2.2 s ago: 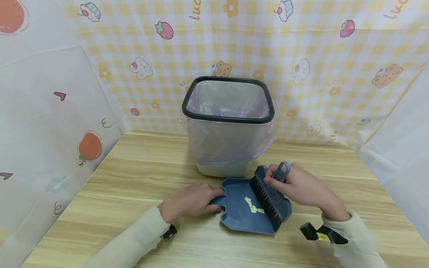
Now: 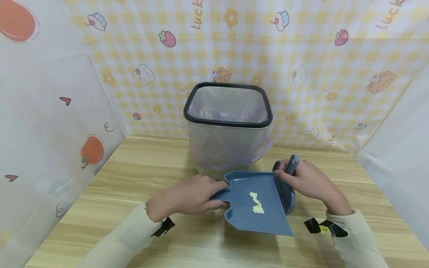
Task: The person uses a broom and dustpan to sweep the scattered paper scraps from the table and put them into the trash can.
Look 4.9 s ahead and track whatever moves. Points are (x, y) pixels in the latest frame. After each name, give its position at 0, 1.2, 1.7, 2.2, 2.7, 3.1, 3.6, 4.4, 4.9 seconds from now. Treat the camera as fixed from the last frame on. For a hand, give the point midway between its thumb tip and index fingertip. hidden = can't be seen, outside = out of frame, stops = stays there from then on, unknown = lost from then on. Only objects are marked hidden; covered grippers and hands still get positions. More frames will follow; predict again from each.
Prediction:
blue dustpan: (255, 203) (261, 192) (271, 182) (269, 136) (243, 101) (234, 101) (226, 91) (230, 79) (251, 122)
blue hand brush with black bristles: (287, 188) (295, 183) (290, 187) (286, 190) stops
pale yellow paper scraps: (257, 203) (265, 193) (274, 182) (272, 138) (245, 103) (237, 102) (229, 95) hidden hidden
left hand: (222, 203) (225, 191) (232, 176) (228, 137) (211, 102) (206, 102) (201, 96) (200, 89) (213, 130)

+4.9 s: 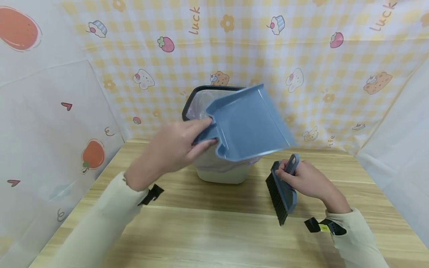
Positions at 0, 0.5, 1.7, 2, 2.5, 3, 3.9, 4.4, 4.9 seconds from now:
blue dustpan: (248, 124) (254, 164) (246, 201) (245, 204) (242, 209) stops
blue hand brush with black bristles: (284, 190) (288, 205) (286, 191) (286, 191) (284, 191) (282, 192) (283, 193) stops
left hand: (212, 132) (216, 169) (220, 197) (220, 200) (218, 206) (216, 210) stops

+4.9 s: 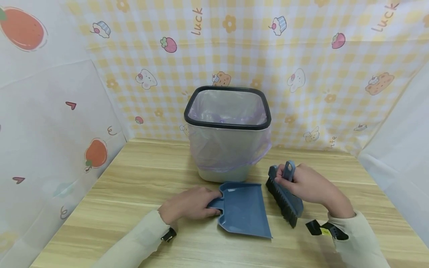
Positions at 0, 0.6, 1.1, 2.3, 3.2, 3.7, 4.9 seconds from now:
blue hand brush with black bristles: (286, 194) (278, 206) (267, 209) (259, 213) (259, 212) (259, 212) (248, 215)
right hand: (275, 182) (264, 197) (251, 210) (248, 218) (248, 219) (248, 219) (247, 229)

